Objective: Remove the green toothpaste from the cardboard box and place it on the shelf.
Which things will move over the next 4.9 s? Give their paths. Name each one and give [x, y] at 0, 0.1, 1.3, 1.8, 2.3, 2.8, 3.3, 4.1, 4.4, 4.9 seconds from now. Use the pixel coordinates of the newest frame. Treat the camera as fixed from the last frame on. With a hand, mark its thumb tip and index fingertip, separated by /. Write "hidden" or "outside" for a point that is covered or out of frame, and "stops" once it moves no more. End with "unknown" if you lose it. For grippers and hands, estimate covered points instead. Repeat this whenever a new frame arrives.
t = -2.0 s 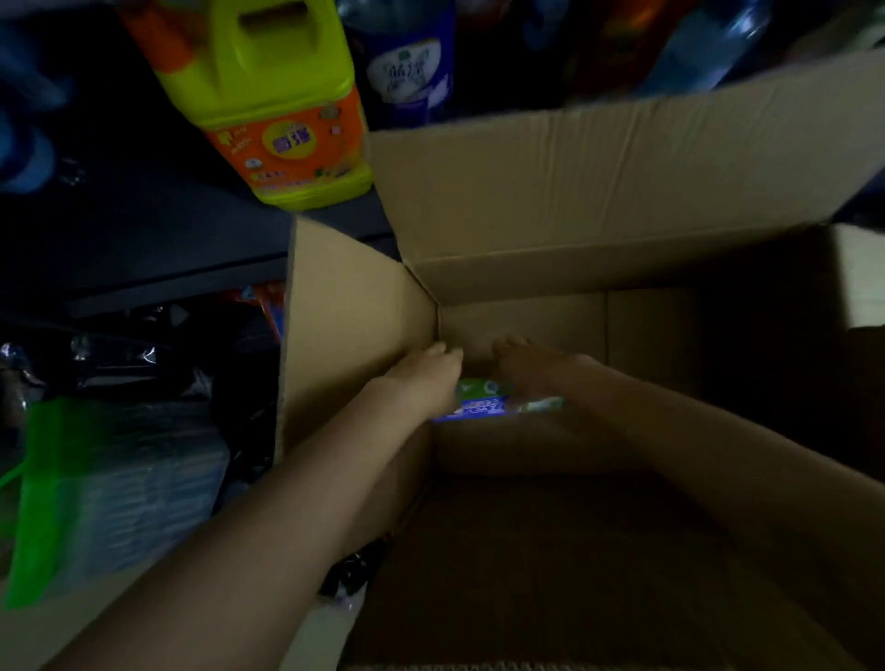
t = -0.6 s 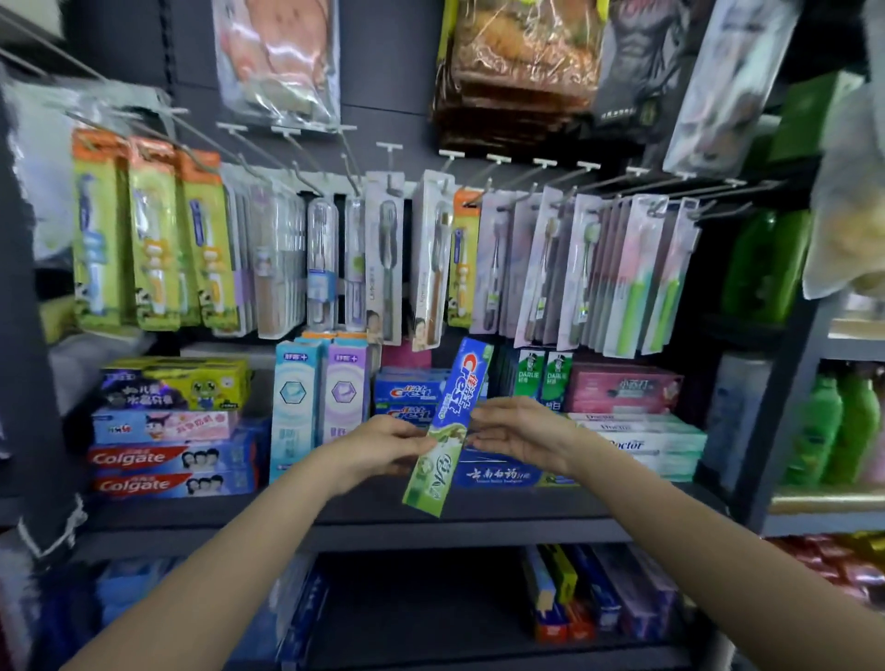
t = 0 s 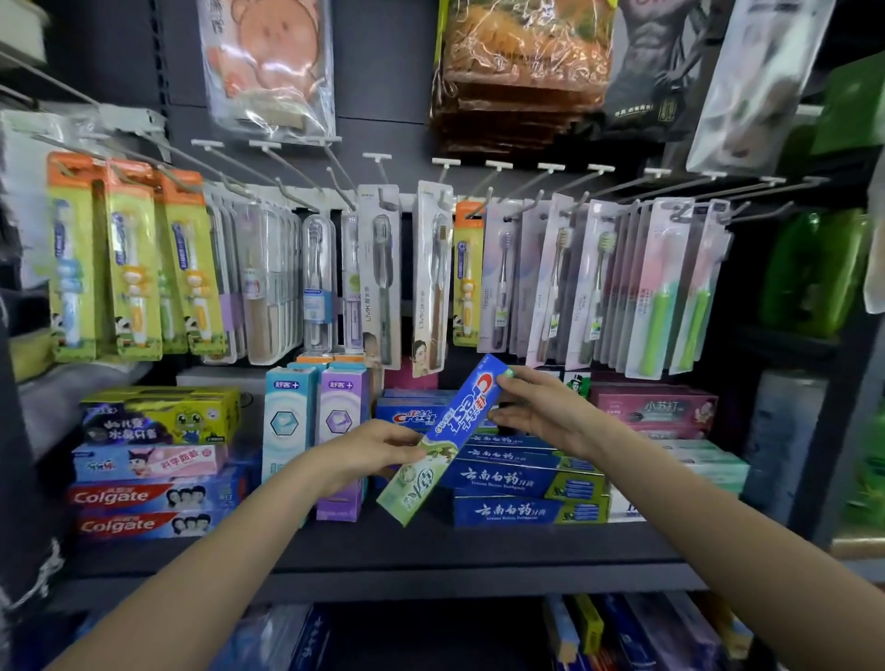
green and blue Crest toothpaste box: [445, 440] [441, 439] [495, 397] [436, 387] [443, 382] [442, 383] [442, 383] [435, 392] stops
left hand: [427, 453]/[436, 447] [423, 451]/[431, 445] [410, 416]/[418, 420] [421, 420]/[420, 388] [419, 433]/[417, 387] [411, 485]/[415, 447] [419, 468]/[412, 453] [398, 426]/[414, 392] [404, 497]/[413, 451] [411, 424]/[418, 379]
right hand: [493, 380]/[489, 382] [491, 378]/[488, 383] [489, 403]/[470, 383] [455, 375]/[450, 373] [452, 406]/[441, 398] [469, 492]/[451, 426] [457, 457]/[451, 426] [448, 405]/[433, 375] [456, 399]/[452, 365] [451, 386]/[449, 379]

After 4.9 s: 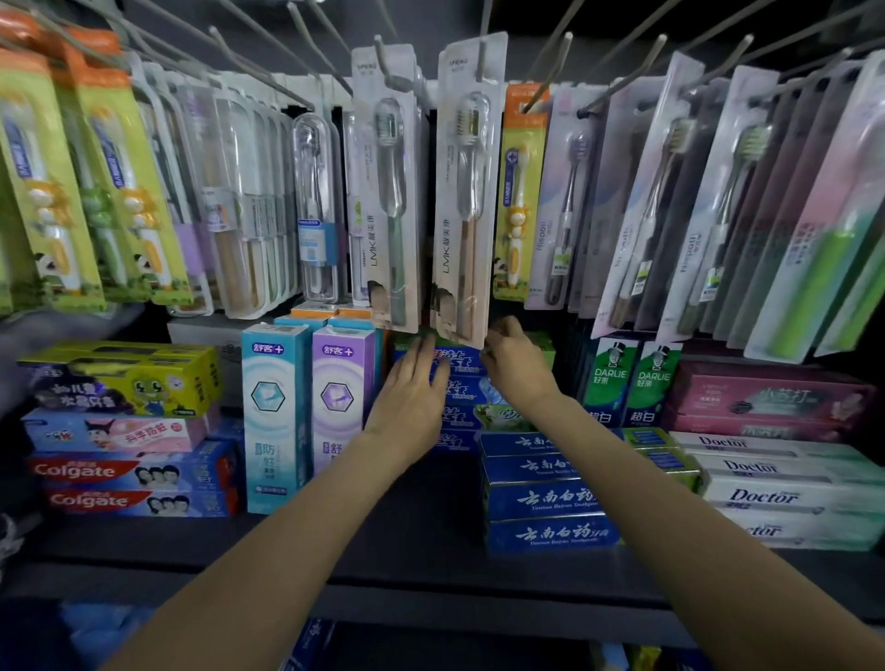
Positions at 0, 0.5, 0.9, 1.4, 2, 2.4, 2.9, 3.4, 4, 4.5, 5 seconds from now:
stack of dark blue Yunnan Baiyao toothpaste boxes: [574, 494] [574, 494] [576, 491] [536, 475] [536, 476] [548, 476] [561, 473] stops
left hand: [432, 401]/[444, 343] [477, 437]/[472, 392] [524, 534]/[499, 439] [479, 505]/[467, 434] [484, 487]/[470, 446] [501, 496]/[485, 443] [509, 488]/[506, 438] [692, 514]/[680, 446] [738, 554]/[695, 487] [771, 560]/[687, 473] [772, 544]/[713, 465]
right hand: [488, 353]/[485, 342] [502, 401]/[498, 386] [584, 524]/[537, 414] [553, 483]/[560, 398] [600, 502]/[617, 426] [632, 497]/[623, 422] [628, 490]/[614, 417] [769, 500]/[755, 420] [749, 527]/[709, 423] [747, 519]/[728, 422] [739, 500]/[724, 430]

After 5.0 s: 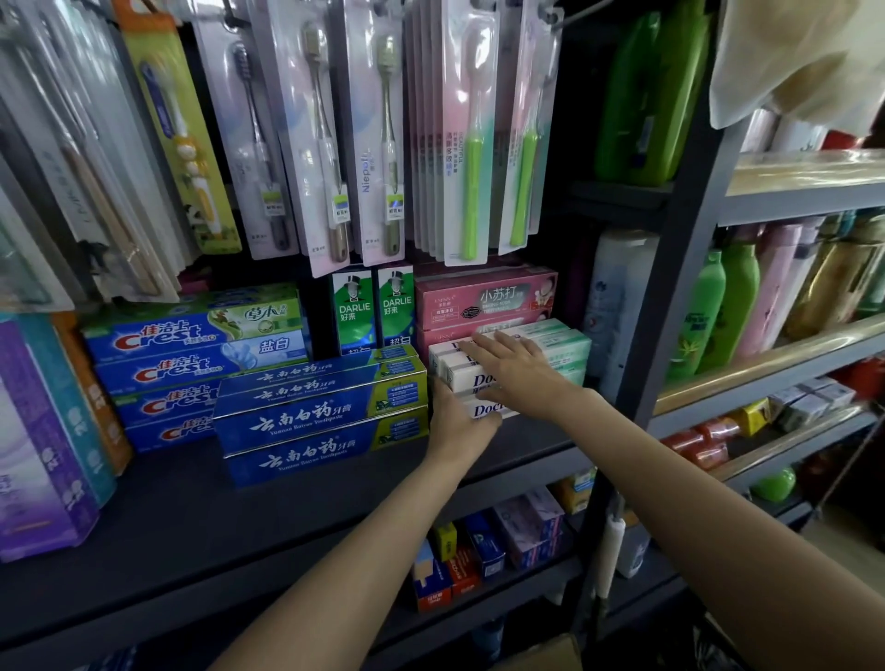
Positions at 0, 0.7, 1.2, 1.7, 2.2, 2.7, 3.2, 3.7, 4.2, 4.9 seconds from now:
yellow children's toothpaste boxes: outside outside outside outside outside outside outside outside [221, 502] [218, 515]
left hand: [494, 416]/[453, 367] [496, 422]/[458, 373] [493, 427]/[443, 358] outside outside outside outside outside [93, 579]/[84, 495] outside
right hand: [475, 390]/[458, 334] [493, 406]/[484, 333] [460, 383]/[452, 330] [45, 473]/[26, 419] outside outside outside outside [217, 520]/[216, 453] outside

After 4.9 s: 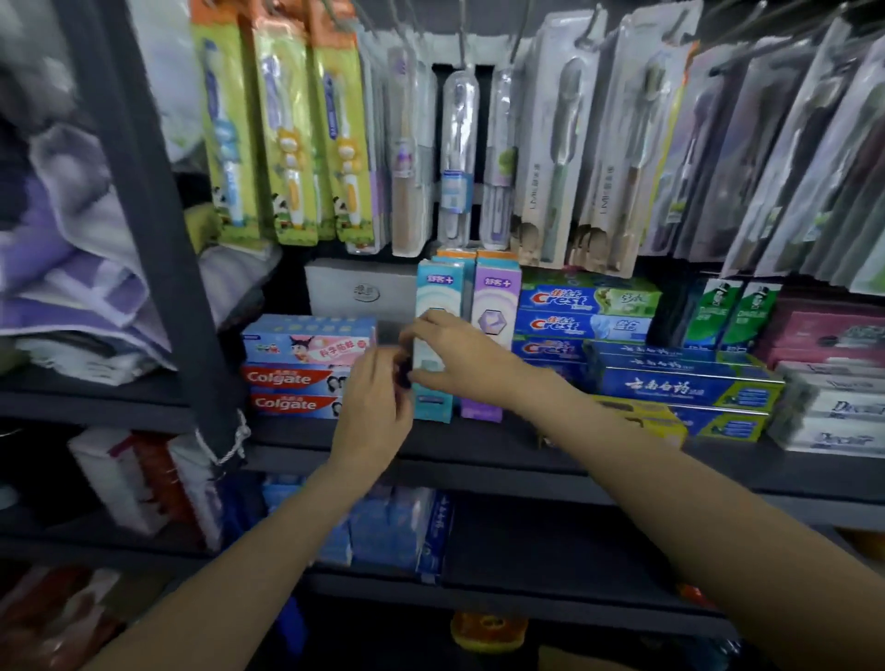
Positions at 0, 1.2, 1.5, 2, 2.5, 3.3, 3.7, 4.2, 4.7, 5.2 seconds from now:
blue and pink children's toothpaste boxes: [310, 342] [610, 393] stops
red and blue Colgate toothpaste boxes: [307, 378] [307, 378] [307, 378] [307, 378] [305, 355] [348, 440] [348, 437] [355, 437] [372, 435] [386, 433]
light blue and cream children's toothpaste box: hidden hidden hidden hidden hidden [319, 358] [320, 358] [329, 359] [338, 336] [601, 358]
left hand: [400, 385]/[405, 362] [546, 418]/[559, 362] [522, 421]/[536, 382] [309, 405]/[313, 355] [248, 430]/[262, 389] [345, 464]/[342, 389] [340, 455]/[343, 391] [341, 459]/[341, 391] [337, 463]/[330, 412] [345, 428]/[349, 413]
right hand: [409, 369]/[403, 336] [614, 411]/[608, 370] [605, 405]/[606, 341] [334, 382]/[347, 337] [288, 368]/[320, 342] [361, 469]/[366, 406] [333, 358]/[310, 338] [332, 368]/[347, 362] [324, 333]/[348, 329] [599, 366]/[622, 359]

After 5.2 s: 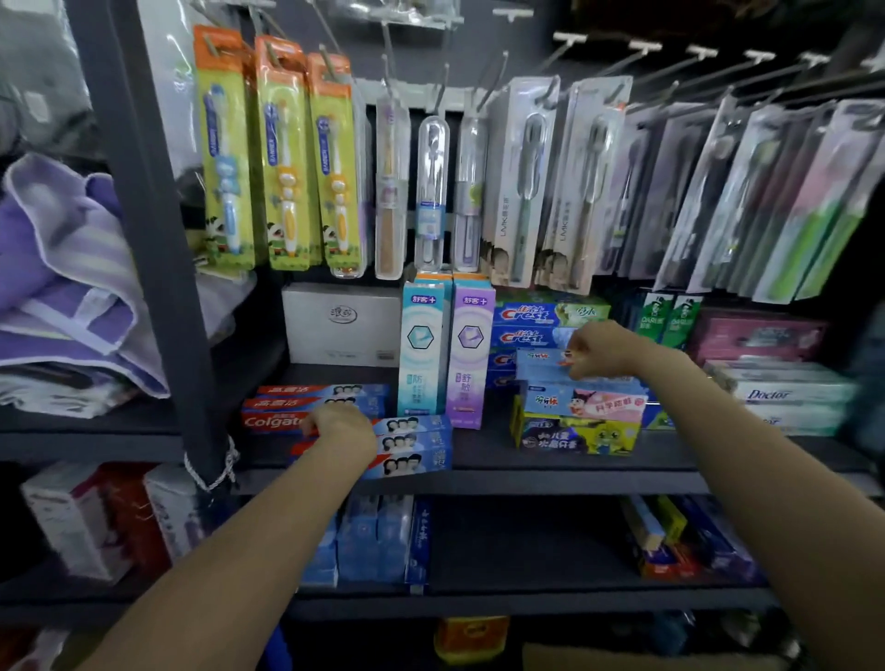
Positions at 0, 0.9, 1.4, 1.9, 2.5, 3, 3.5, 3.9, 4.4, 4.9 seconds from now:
blue and pink children's toothpaste boxes: [584, 400] [584, 400] [584, 400] [584, 400] [584, 400] [584, 400] [584, 400] [584, 400] [580, 406] [424, 394]
red and blue Colgate toothpaste boxes: [380, 445] [308, 413] [309, 385] [314, 374] [332, 348] stops
red and blue Colgate toothpaste boxes: [312, 407] [312, 407] [312, 420] [318, 403] [333, 372] [351, 372] stops
light blue and cream children's toothpaste box: [570, 364] [575, 369] [575, 369] [575, 369] [575, 369] [575, 369] [575, 369] [575, 373] [577, 375] [414, 353]
left hand: [342, 443]/[342, 430] [277, 441]/[279, 387] [291, 446]/[277, 413] [301, 435]/[291, 396] [315, 407]/[309, 361] [324, 378]/[328, 350] [533, 377]/[530, 326] [548, 393]/[521, 342] [552, 402]/[541, 348] [387, 392]/[383, 353]
right hand: [569, 371]/[588, 363] [340, 453]/[327, 386] [335, 412]/[326, 370] [336, 434]/[305, 401] [348, 409]/[327, 371] [347, 385]/[337, 378] [579, 368]/[575, 331] [610, 394]/[597, 360] [597, 408]/[589, 357] [441, 384]/[449, 338]

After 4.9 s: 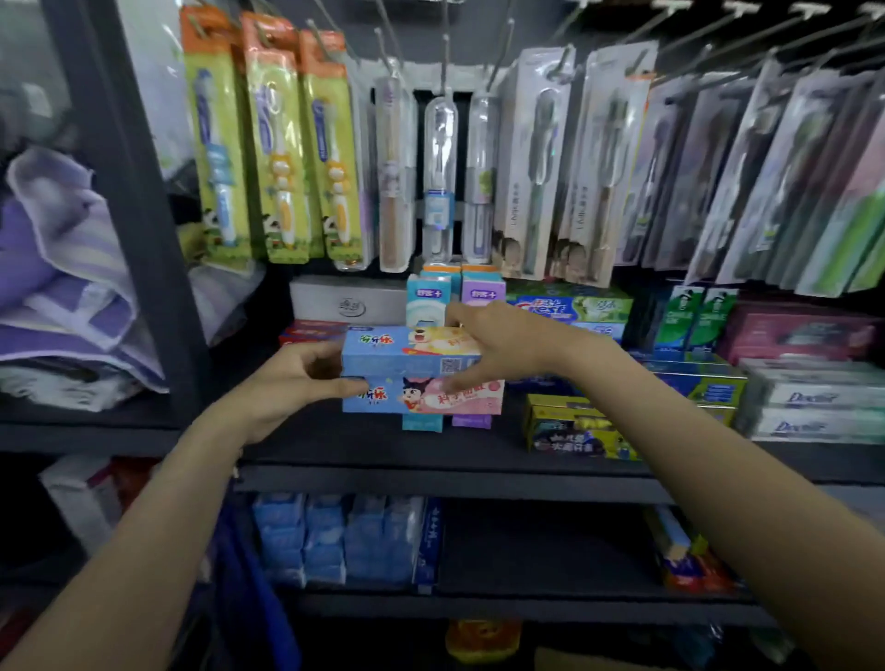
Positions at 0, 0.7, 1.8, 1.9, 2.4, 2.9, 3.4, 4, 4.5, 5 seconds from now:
yellow children's toothpaste boxes: [584, 430] [584, 430] [584, 430] [584, 430] [584, 430] [584, 430] [565, 441] [326, 410] [304, 407] [309, 406]
blue and pink children's toothpaste boxes: [422, 394] [333, 414] [326, 369] [323, 368] stops
light blue and cream children's toothpaste box: [411, 351] [349, 454] [320, 393] [316, 389] [310, 383] stops
left hand: [379, 394]/[379, 351] [295, 435]/[301, 399] [295, 425]/[291, 381] [292, 426]/[289, 387] [318, 421]/[323, 392] [553, 417]/[550, 365] [532, 453]/[527, 405] [270, 415]/[291, 375] [277, 426]/[274, 386] [297, 430]/[309, 373]
right hand: [439, 385]/[450, 335] [363, 449]/[366, 421] [342, 403]/[361, 364] [344, 404]/[358, 364] [332, 396]/[339, 347] [605, 407]/[585, 377] [592, 455]/[573, 408] [337, 410]/[347, 381] [347, 409]/[357, 385] [348, 407]/[361, 386]

